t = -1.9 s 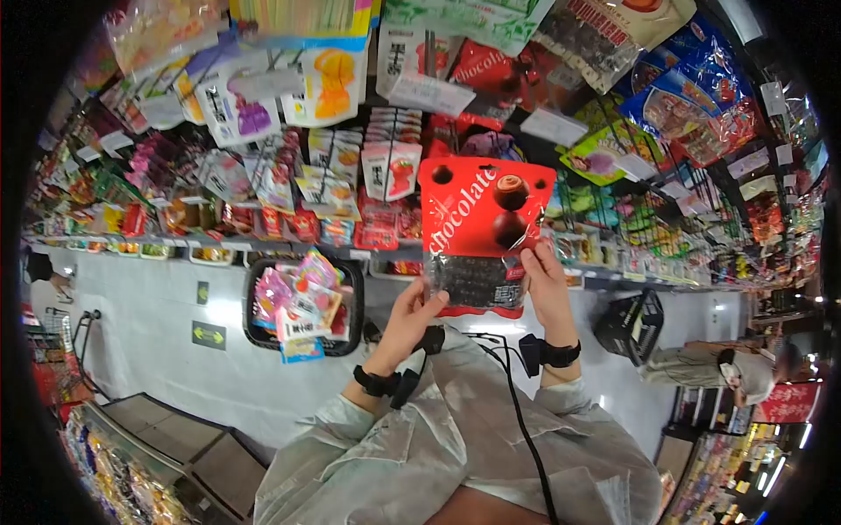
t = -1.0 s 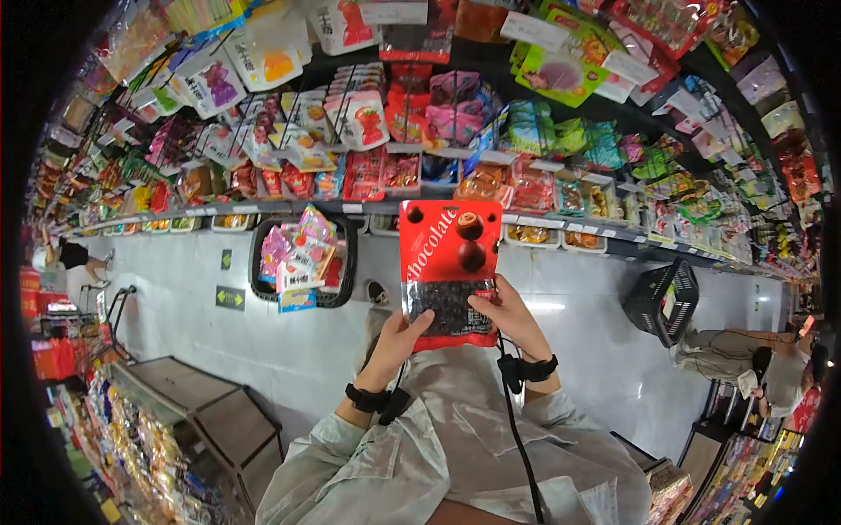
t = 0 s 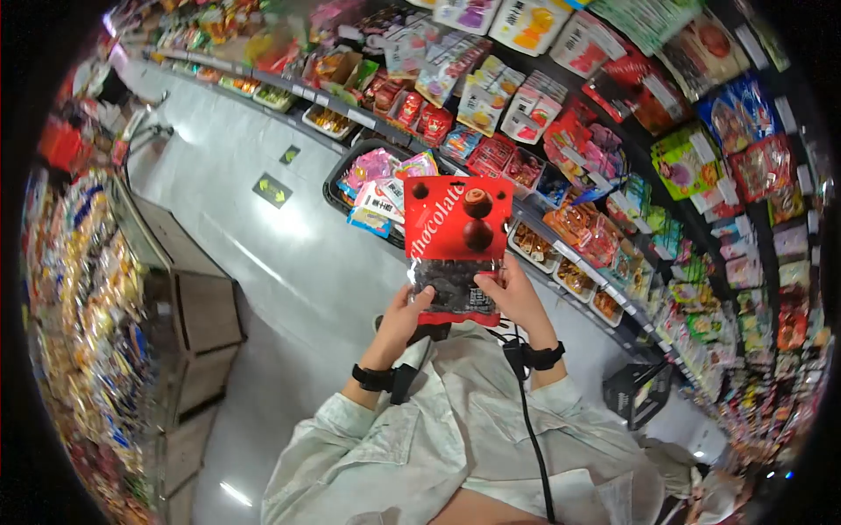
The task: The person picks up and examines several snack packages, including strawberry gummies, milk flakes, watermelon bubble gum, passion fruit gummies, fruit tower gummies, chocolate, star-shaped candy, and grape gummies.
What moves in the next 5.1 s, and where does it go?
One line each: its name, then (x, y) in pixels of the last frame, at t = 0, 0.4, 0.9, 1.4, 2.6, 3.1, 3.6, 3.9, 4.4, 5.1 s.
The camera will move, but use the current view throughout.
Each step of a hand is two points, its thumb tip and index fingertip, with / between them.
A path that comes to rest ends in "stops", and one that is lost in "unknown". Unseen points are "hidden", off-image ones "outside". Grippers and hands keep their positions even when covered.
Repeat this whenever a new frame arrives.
red chocolate ball bag: (456, 248) (433, 241) (373, 219) (393, 218) (400, 178) stops
left hand: (431, 289)/(434, 282) (378, 281)/(385, 271) (338, 209)/(343, 211) (367, 170)/(374, 177) (337, 170)/(345, 173) (248, 199)/(255, 198) (218, 197)/(224, 196) (196, 162)/(202, 162) (218, 100)/(223, 102) (217, 53)/(222, 53)
right hand: (479, 278)/(486, 262) (423, 265)/(427, 237) (390, 191)/(391, 181) (413, 171)/(421, 164) (391, 158)/(391, 154) (300, 179)/(304, 169) (257, 171)/(262, 165) (238, 138)/(241, 136) (264, 94)/(269, 93) (262, 47)/(267, 47)

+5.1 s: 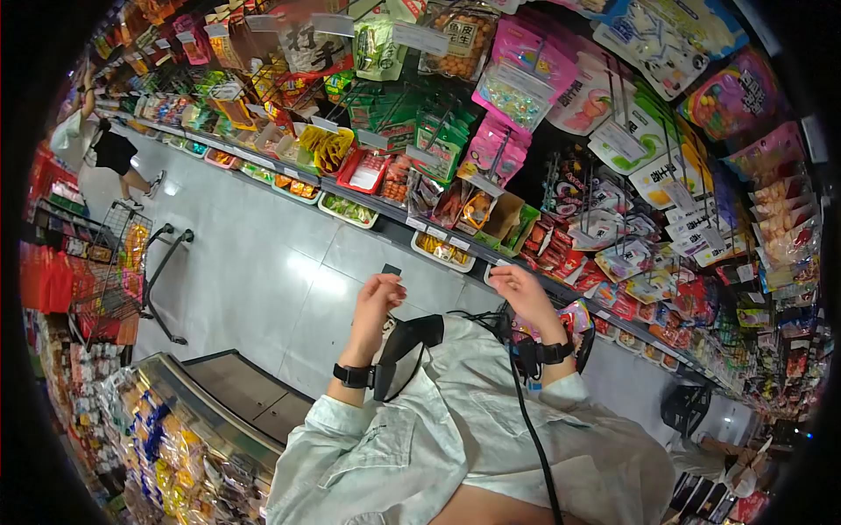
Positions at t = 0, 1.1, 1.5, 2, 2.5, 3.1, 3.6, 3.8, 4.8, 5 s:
pink star candy bag: (523, 79) (523, 102) (512, 128) (495, 190) (507, 298) (516, 372) (500, 412) (499, 425) (549, 352) (548, 338)
left hand: (392, 284)/(399, 280) (421, 168)/(427, 170) (432, 134)/(444, 138) (412, 196)/(419, 193) (440, 277)/(449, 271) (523, 401)/(519, 401) (535, 454)/(532, 455) (538, 459)/(534, 458) (607, 377)/(603, 372) (617, 371)/(613, 364)
right hand: (495, 283)/(493, 274) (532, 132)/(531, 135) (534, 156)/(534, 158) (503, 221)/(504, 222) (477, 328)/(501, 314) (524, 448)/(534, 442) (539, 484)/(541, 476) (540, 492)/(540, 485) (616, 409)/(619, 402) (623, 399)/(627, 391)

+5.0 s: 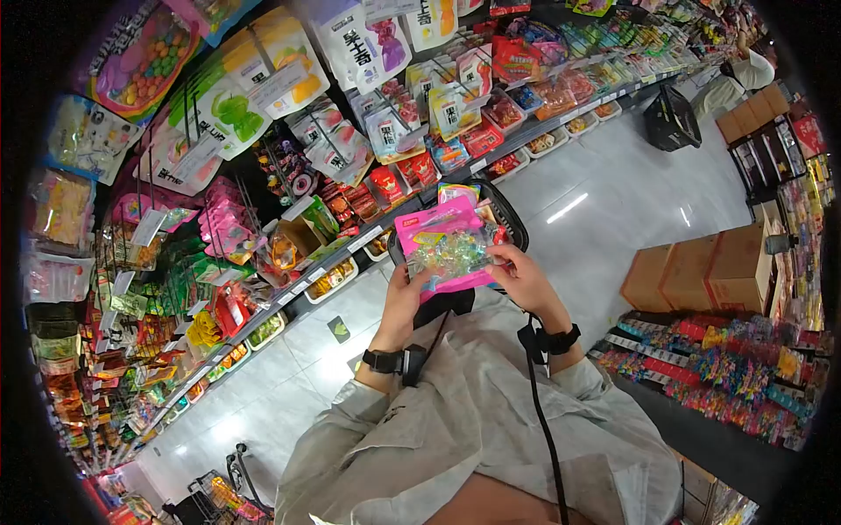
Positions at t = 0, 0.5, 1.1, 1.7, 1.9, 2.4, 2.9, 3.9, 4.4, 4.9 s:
pink star candy bag: (447, 247) (436, 230) stops
white fruit tower gummy pouch: hidden hidden (394, 135) (394, 135) (394, 135) (394, 135) (394, 135) (385, 142) (399, 194) (386, 269)
left hand: (428, 268)/(428, 260) (456, 266)/(445, 253) (468, 316)/(472, 311) (353, 369)/(357, 360) (314, 380)/(318, 373) (289, 377)/(293, 372) (253, 314)/(256, 308) (253, 305)/(258, 298) (251, 306)/(254, 301) (281, 337)/(282, 325)
right hand: (489, 269)/(491, 253) (531, 252)/(532, 236) (518, 279)/(513, 266) (416, 328)/(412, 314) (382, 331)/(378, 319) (357, 219)/(357, 213) (343, 124)/(341, 116) (360, 138)/(363, 135) (391, 175)/(392, 171) (371, 257)/(375, 253)

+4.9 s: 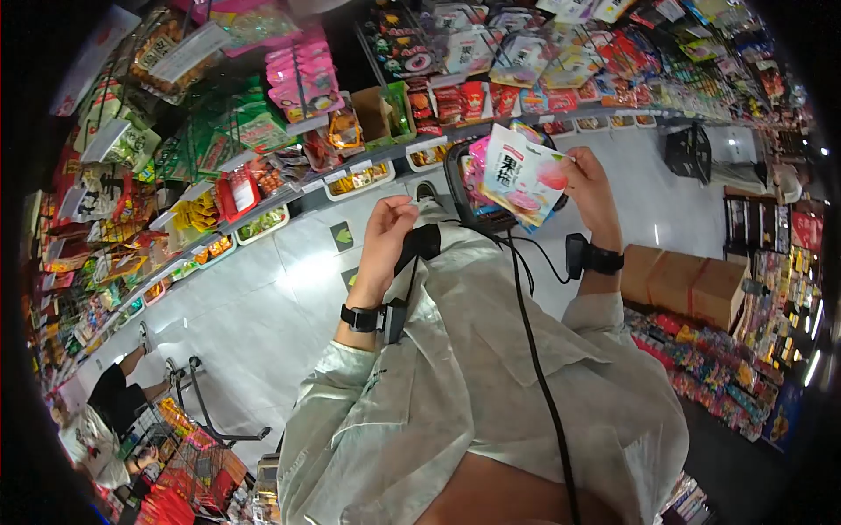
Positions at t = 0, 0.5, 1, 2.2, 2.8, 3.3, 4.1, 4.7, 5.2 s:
white fruit tower gummy pouch: (524, 176) (528, 247) (538, 236) (543, 218) (530, 186) (515, 197) stops
left hand: (411, 213)/(410, 200) (515, 273)/(516, 259) (586, 272)/(583, 267) (593, 223)/(582, 217) (584, 200)/(565, 188) (617, 209)/(613, 204) (630, 263)/(628, 258) (684, 249)/(682, 246) (687, 223)/(684, 224)
right hand: (563, 160)/(561, 158) (596, 224)/(585, 216) (617, 293)/(606, 278) (622, 238)/(613, 232) (627, 205)/(622, 193) (639, 187)/(632, 183) (670, 247)/(663, 241) (690, 245)/(685, 240) (692, 231)/(687, 227)

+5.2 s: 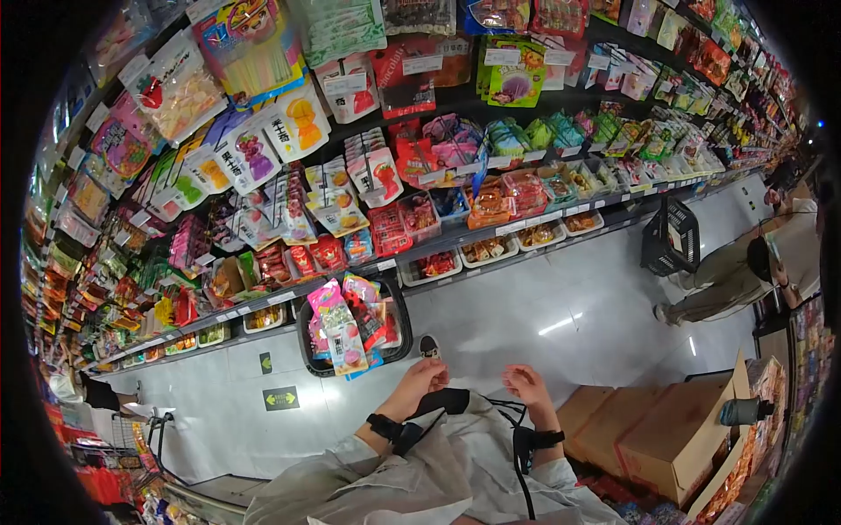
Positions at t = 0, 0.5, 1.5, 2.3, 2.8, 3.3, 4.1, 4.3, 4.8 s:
green candy bag with cartoon sun: (514, 75) (514, 75) (518, 86) (518, 100) (534, 108) (562, 138) (508, 253) (488, 273) (446, 297)
left hand: (441, 365)/(446, 367) (411, 261)/(417, 263) (488, 107)/(481, 99) (504, 103)/(488, 89) (506, 103)/(501, 102) (522, 137)/(518, 136) (526, 265)/(521, 258) (511, 287)/(505, 279) (441, 338)/(435, 326)
right hand: (510, 374)/(508, 368) (490, 271)/(487, 267) (540, 99)/(547, 88) (534, 106)/(533, 101) (556, 105)/(555, 101) (569, 138)/(570, 129) (545, 239)/(543, 231) (532, 253)/(531, 246) (481, 297)/(475, 289)

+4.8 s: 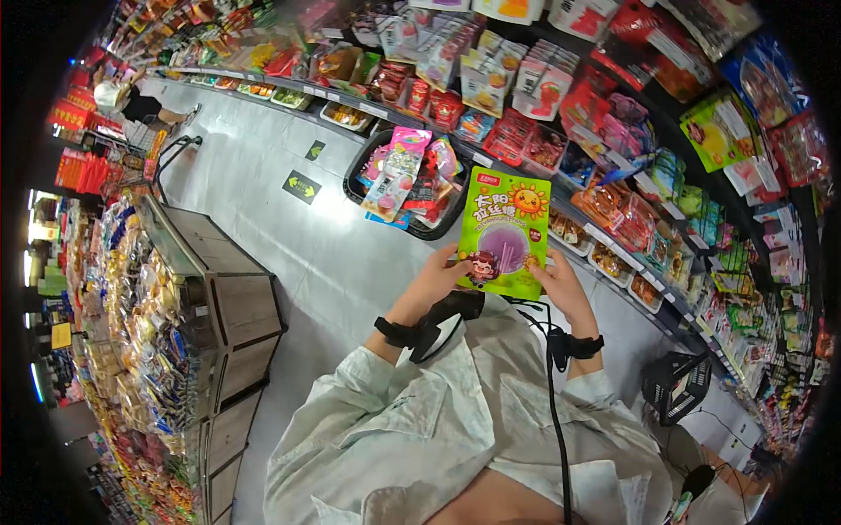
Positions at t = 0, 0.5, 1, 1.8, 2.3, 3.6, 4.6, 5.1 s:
green candy bag with cartoon sun: (503, 232) (465, 226) (413, 173) (421, 175) stops
left hand: (471, 263)/(476, 248) (410, 240)/(412, 233) (395, 171)/(381, 164) (407, 160)/(414, 161) (391, 214)/(398, 217) (536, 314)/(532, 314) (550, 145)/(552, 149) (586, 112)/(587, 116)
right hand: (532, 266)/(535, 254) (465, 234)/(470, 212) (449, 134)/(456, 114) (471, 163)/(482, 156) (453, 253)/(464, 247) (554, 342)/(557, 332) (619, 165)/(620, 159) (654, 85)/(667, 79)

